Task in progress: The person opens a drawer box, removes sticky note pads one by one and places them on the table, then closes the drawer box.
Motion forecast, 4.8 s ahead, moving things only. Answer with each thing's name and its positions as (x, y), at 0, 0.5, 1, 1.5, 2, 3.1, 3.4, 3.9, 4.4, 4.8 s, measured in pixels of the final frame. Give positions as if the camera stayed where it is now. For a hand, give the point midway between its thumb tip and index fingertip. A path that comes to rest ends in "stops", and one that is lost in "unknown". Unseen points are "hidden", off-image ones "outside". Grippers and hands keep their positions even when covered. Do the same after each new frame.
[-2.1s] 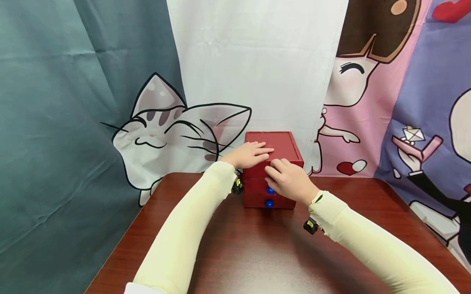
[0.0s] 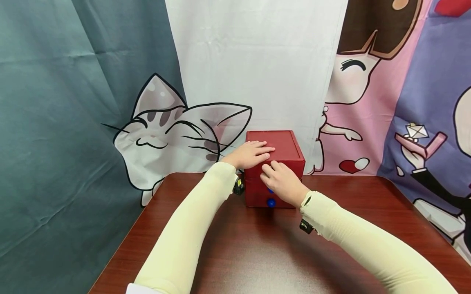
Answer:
red drawer with blue knob: (274, 169) (275, 170) (275, 171) (275, 173) (276, 176) (276, 179) (276, 180) (277, 182) stops
right hand: (266, 177) (264, 178) (265, 179) (266, 182) (266, 185) (267, 190) (267, 193) (268, 195) stops

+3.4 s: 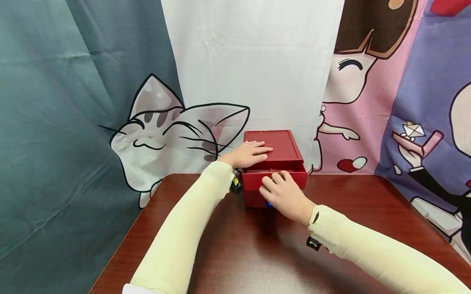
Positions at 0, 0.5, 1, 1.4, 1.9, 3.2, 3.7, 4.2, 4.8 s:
right hand: (266, 193) (266, 195) (267, 196) (267, 198) (268, 201) (275, 170) (277, 183) stops

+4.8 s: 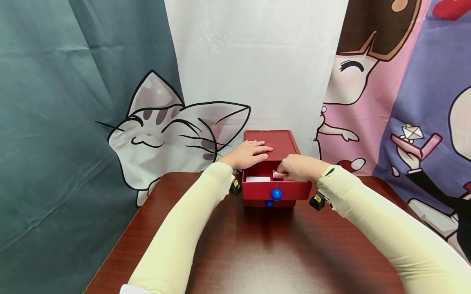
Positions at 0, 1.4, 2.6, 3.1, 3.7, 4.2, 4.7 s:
pink sticky note pad: (281, 175) (299, 152) (320, 170) (316, 178) (315, 190) (313, 197) (312, 197)
right hand: (281, 182) (312, 148) (326, 169) (317, 182) (315, 195) (314, 206) (311, 204)

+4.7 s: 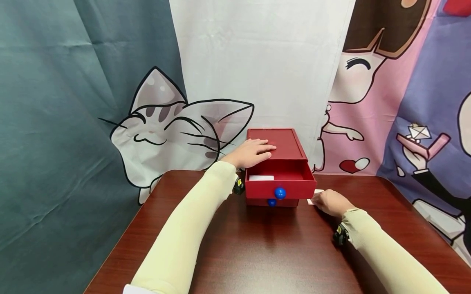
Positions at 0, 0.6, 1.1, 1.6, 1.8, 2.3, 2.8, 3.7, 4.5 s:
pale lavender sticky note pad: (261, 178) (261, 178) (261, 178) (261, 178) (261, 178) (261, 178) (257, 178) (261, 175) (269, 169)
right hand: (315, 204) (314, 203) (314, 192) (304, 147) (285, 149) (264, 179) (262, 183) (262, 180) (276, 169)

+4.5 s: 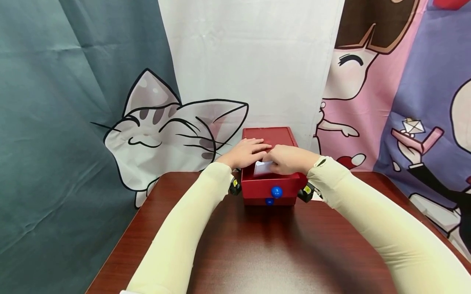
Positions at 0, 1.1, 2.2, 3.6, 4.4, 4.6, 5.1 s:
pale lavender sticky note pad: (264, 168) (304, 145) (340, 183) (342, 193) (344, 194) stops
right hand: (271, 168) (314, 142) (343, 183) (340, 201) (326, 169) (321, 159) (273, 195)

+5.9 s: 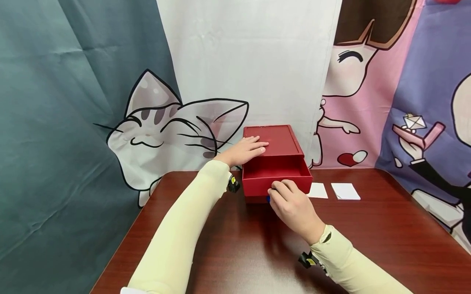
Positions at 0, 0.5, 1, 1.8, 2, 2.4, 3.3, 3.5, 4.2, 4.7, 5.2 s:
red drawer with blue knob: (277, 181) (276, 181) (277, 181) (276, 179) (275, 177) (275, 173) (274, 166) stops
right hand: (270, 193) (270, 194) (272, 195) (270, 189) (269, 186) (267, 179) (266, 169) (266, 169) (265, 183) (269, 185) (268, 185)

